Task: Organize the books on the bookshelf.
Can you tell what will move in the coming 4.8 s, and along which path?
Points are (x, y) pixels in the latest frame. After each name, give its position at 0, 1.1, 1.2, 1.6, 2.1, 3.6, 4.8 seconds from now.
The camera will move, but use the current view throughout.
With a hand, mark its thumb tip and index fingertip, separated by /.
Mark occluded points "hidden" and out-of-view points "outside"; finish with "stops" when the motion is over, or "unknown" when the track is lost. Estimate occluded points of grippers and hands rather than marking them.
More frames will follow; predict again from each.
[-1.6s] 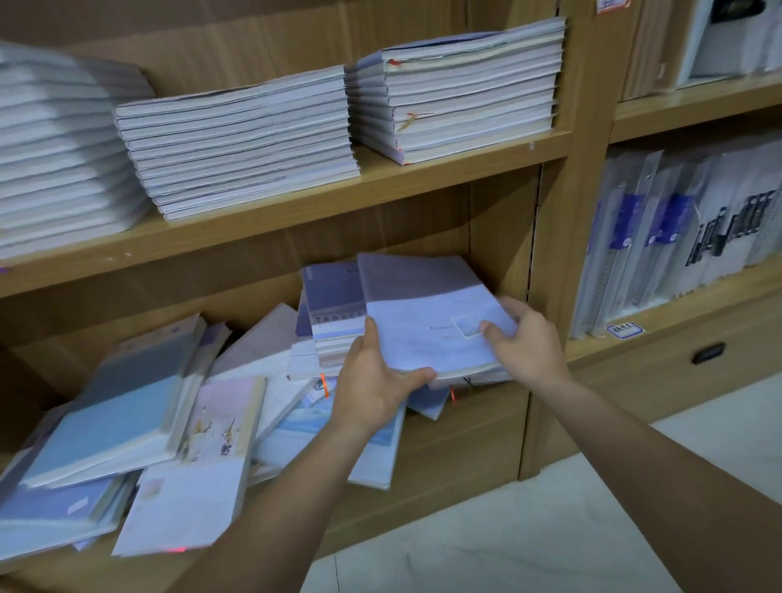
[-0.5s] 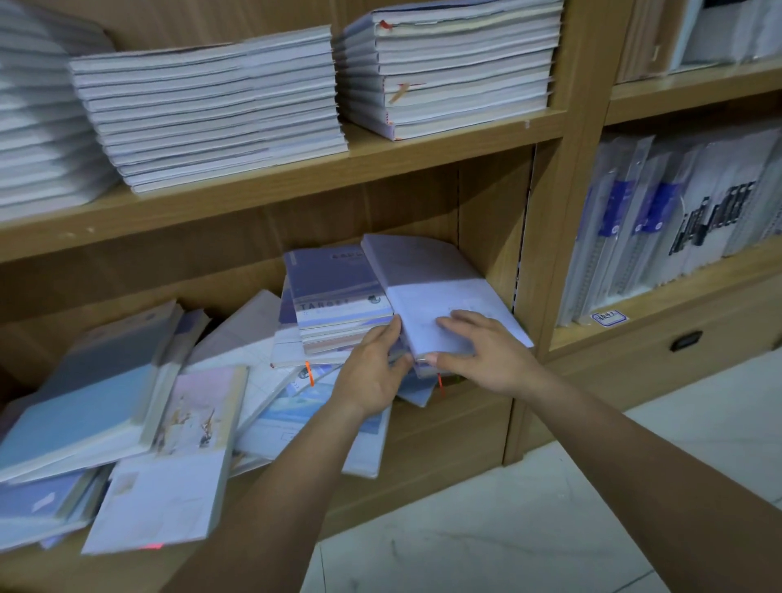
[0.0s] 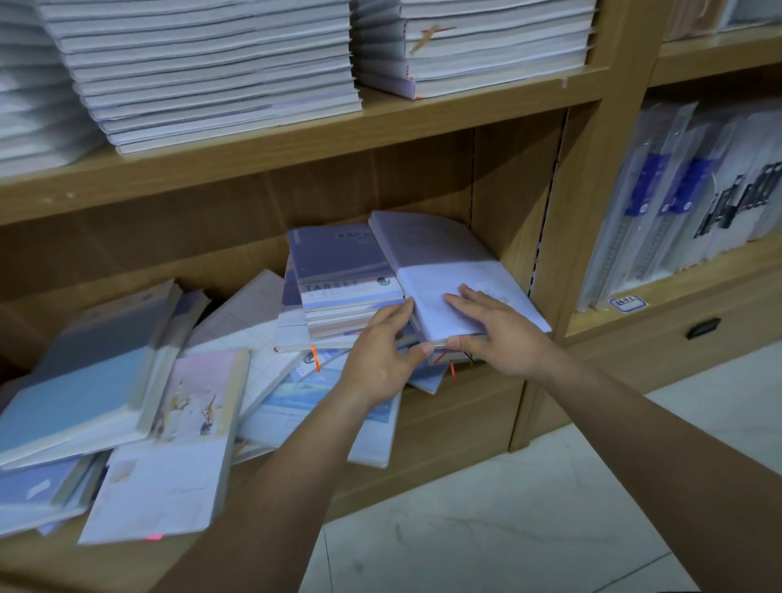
pink illustrated notebook with pink ribbon: (171, 443) (171, 443) (171, 443) (171, 443) (171, 443) (190, 431) (310, 267)
left hand: (429, 342)/(408, 296) (429, 338)/(411, 295) (428, 344)/(413, 297) (404, 340)/(407, 307) (177, 449)/(187, 415) (103, 466)/(91, 412) (322, 337)/(303, 293)
right hand: (446, 341)/(447, 292) (445, 324)/(441, 286) (450, 325)/(445, 287) (451, 327)/(447, 288) (313, 354)/(317, 335) (240, 388)/(250, 380) (316, 305)/(339, 280)

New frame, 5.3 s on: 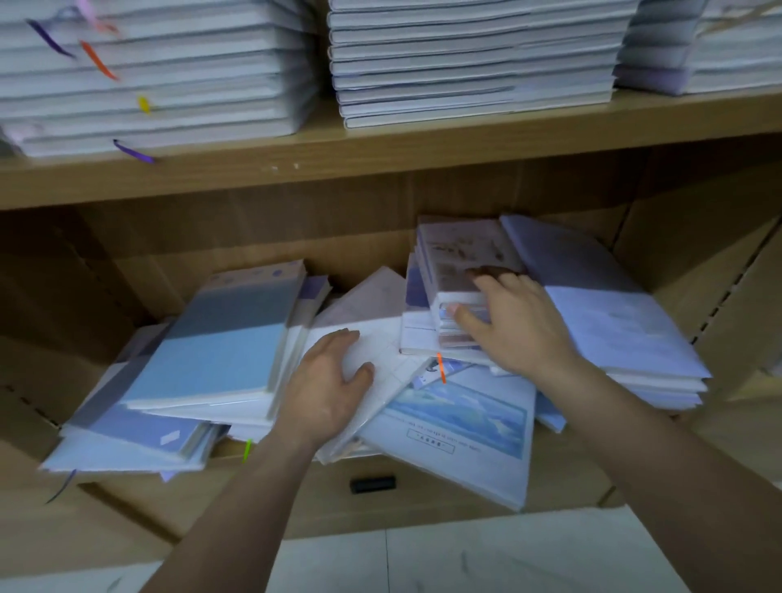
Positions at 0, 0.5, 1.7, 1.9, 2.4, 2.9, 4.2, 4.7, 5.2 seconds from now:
white grid-pattern notebook: (367, 340) (367, 340) (342, 357) (347, 351) (351, 362) (358, 363) (399, 422) (336, 494) (300, 406)
left hand: (366, 360)/(353, 327) (298, 404)/(296, 364) (290, 410)/(266, 350) (283, 401)/(269, 349) (270, 403)/(262, 349) (282, 398)/(266, 348) (373, 456)/(324, 384) (295, 475)/(260, 465) (243, 432)/(218, 408)
right hand: (454, 303)/(475, 285) (383, 423)/(411, 442) (342, 402)/(386, 390) (343, 401)/(387, 386) (369, 412)/(400, 391) (374, 400)/(415, 386) (439, 453)/(442, 413) (387, 557)/(413, 510) (367, 414)/(369, 381)

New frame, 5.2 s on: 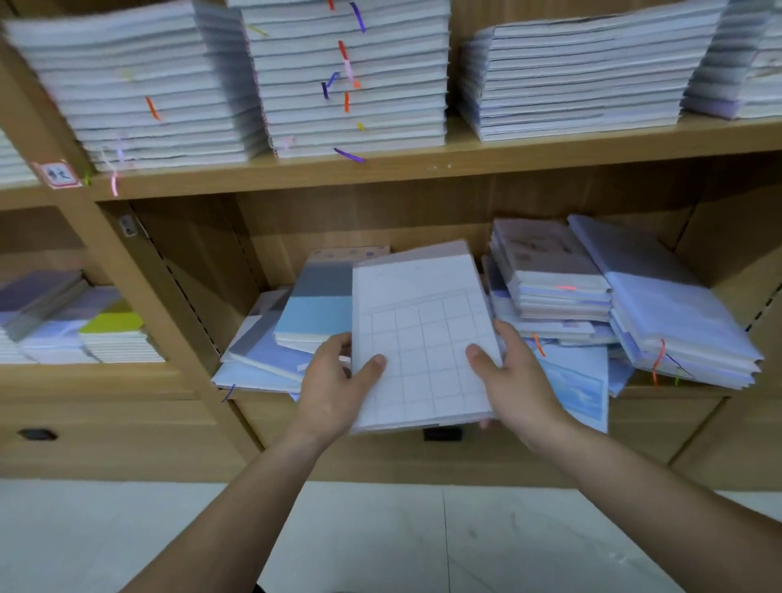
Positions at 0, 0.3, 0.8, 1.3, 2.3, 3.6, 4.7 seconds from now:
white grid-pattern notebook: (422, 336) (394, 304) (338, 288) (343, 288) (340, 296) stops
pink illustrated notebook with green ribbon: (389, 358) (389, 358) (389, 358) (389, 358) (389, 358) (402, 349) (404, 383)
left hand: (382, 351)/(361, 335) (319, 334)/(303, 313) (293, 330)/(279, 315) (291, 323)/(283, 305) (354, 352)/(351, 316) (364, 373)/(356, 378) (366, 406)/(363, 408)
right hand: (470, 346)/(472, 324) (436, 306)/(431, 289) (360, 294)/(380, 294) (366, 307)/(398, 287) (436, 362)/(445, 349) (433, 378)/(426, 353) (429, 387)/(433, 353)

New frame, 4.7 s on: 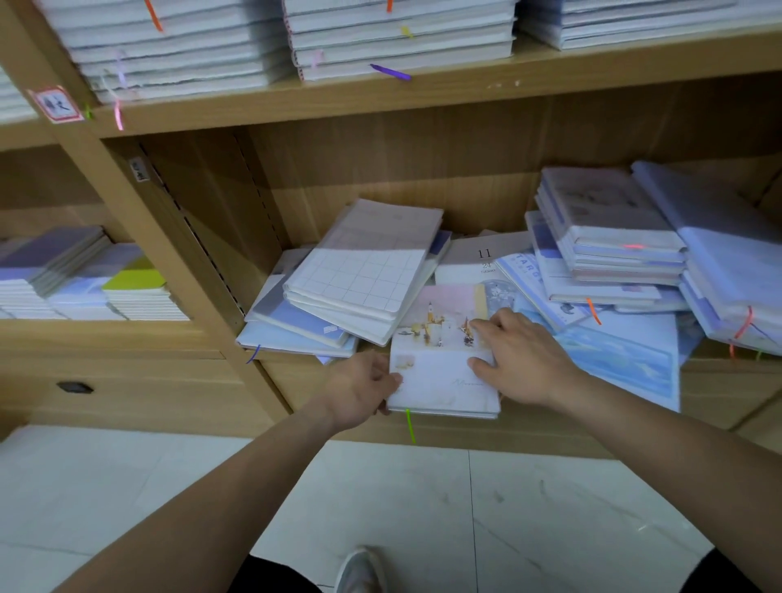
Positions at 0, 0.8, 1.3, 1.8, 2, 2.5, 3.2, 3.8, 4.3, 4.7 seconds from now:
pink illustrated notebook with green ribbon: (442, 348) (433, 380) (517, 375) (628, 206) (615, 205) (617, 190) (629, 231) stops
blue TARGET notebook: (535, 291) (535, 291) (535, 291) (535, 291) (535, 291) (535, 291) (544, 304) (541, 334) (476, 257) (588, 197)
left hand: (399, 372)/(395, 373) (387, 411)/(384, 405) (390, 340)/(386, 312) (435, 320)/(416, 283) (456, 317)/(434, 290) (502, 294)/(485, 267) (522, 270)/(516, 269) (517, 314)/(496, 312) (450, 256)/(437, 260) (583, 197)/(558, 215)
right hand: (468, 353)/(471, 317) (452, 409)/(478, 405) (564, 373)/(550, 361) (688, 210)/(679, 208) (619, 236)/(660, 210) (640, 221)/(658, 208) (567, 305)/(598, 219) (572, 299)/(597, 218) (636, 276)/(637, 240) (719, 263)/(717, 238)

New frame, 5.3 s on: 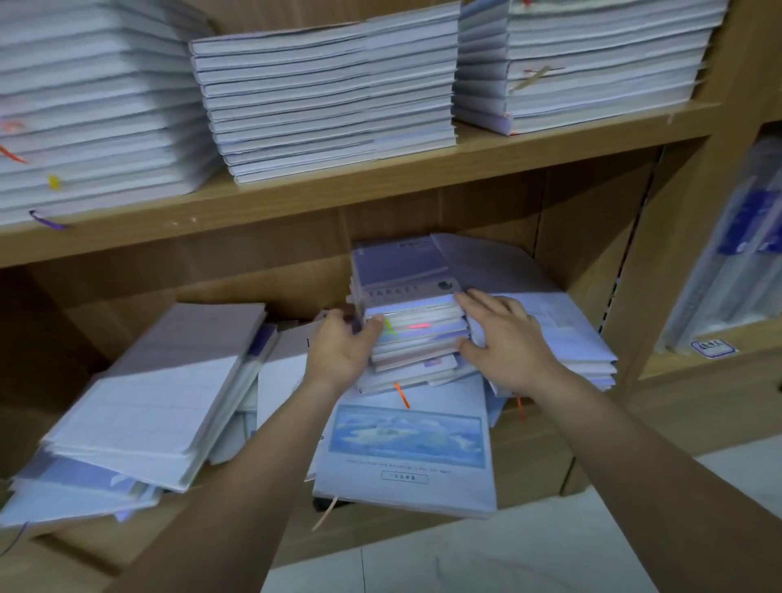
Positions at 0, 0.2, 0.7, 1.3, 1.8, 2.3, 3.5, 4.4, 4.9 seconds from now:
light blue notebook with cloud picture: (408, 438) (408, 438) (408, 438) (408, 438) (407, 441) (385, 425) (278, 497) (366, 363) (499, 291)
left hand: (383, 314)/(364, 328) (359, 369)/(341, 356) (369, 375)/(362, 345) (356, 392)/(345, 366) (350, 440)/(332, 436) (323, 403)/(315, 414) (230, 476)/(219, 461) (280, 387)/(273, 371) (481, 299)/(452, 283)
right hand: (458, 334)/(458, 286) (447, 333)/(448, 286) (452, 347)/(461, 288) (453, 344)/(463, 289) (423, 387)/(422, 339) (403, 355)/(414, 288) (397, 367)/(405, 295) (460, 357)/(469, 315) (529, 348)/(536, 309)

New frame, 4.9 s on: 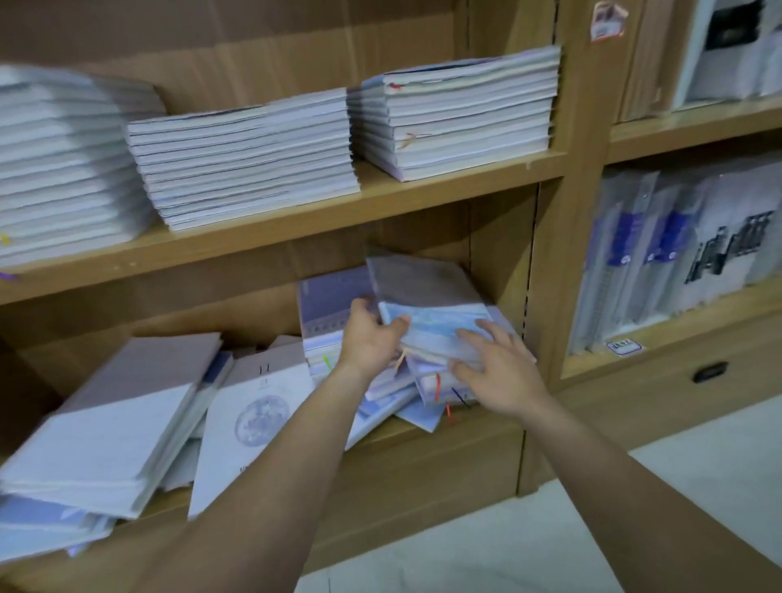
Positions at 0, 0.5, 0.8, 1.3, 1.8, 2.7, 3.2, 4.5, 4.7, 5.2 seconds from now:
light blue notebook with cloud picture: (430, 308) (442, 310) stops
white notebook with moon picture: (254, 422) (254, 422) (254, 422) (245, 428) (242, 430) (235, 453) (251, 474) (183, 444) (146, 410) (103, 411)
left hand: (406, 316)/(382, 304) (428, 365)/(409, 332) (309, 424)/(305, 406) (166, 468)/(170, 447) (151, 485)/(140, 433) (146, 487)/(141, 436) (140, 486)/(140, 437) (87, 479)/(80, 448) (30, 466)/(25, 449) (21, 463)/outside
right hand: (450, 357)/(459, 322) (451, 367)/(454, 332) (385, 368)/(383, 342) (301, 440)/(326, 437) (284, 448)/(309, 418) (276, 465)/(296, 430) (292, 488)/(304, 456) (248, 425)/(253, 414) (203, 391)/(211, 385) (115, 459)/(165, 411)

